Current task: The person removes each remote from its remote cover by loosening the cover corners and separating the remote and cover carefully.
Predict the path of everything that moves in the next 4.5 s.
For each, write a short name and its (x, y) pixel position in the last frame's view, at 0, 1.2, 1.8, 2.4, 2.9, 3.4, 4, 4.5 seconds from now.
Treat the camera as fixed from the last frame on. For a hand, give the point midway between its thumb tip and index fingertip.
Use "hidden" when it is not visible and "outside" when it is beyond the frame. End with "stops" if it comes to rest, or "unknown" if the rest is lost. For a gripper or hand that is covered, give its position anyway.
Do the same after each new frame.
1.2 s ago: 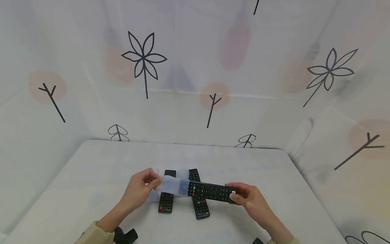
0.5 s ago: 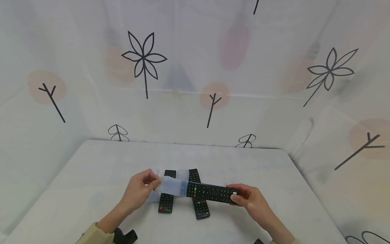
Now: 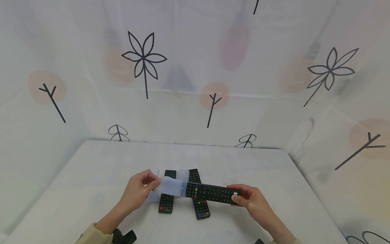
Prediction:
black remote with white label: (211, 193) (239, 191) (244, 197) (243, 201) (242, 201) (241, 200) (239, 203) (235, 203)
translucent silicone remote cover: (170, 186) (168, 179) (177, 178) (189, 182) (201, 182) (208, 185) (210, 191) (211, 191)
left hand: (164, 183) (159, 176) (172, 176) (186, 178) (199, 177) (207, 178) (216, 179) (216, 179)
right hand: (234, 193) (265, 185) (270, 184) (265, 182) (265, 182) (264, 182) (257, 181) (252, 182)

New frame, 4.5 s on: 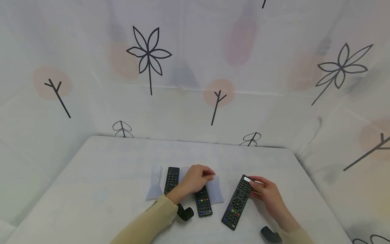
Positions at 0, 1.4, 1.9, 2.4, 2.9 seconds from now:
black remote with white label: (238, 202) (232, 197) stops
right hand: (256, 181) (244, 177) (243, 176) stops

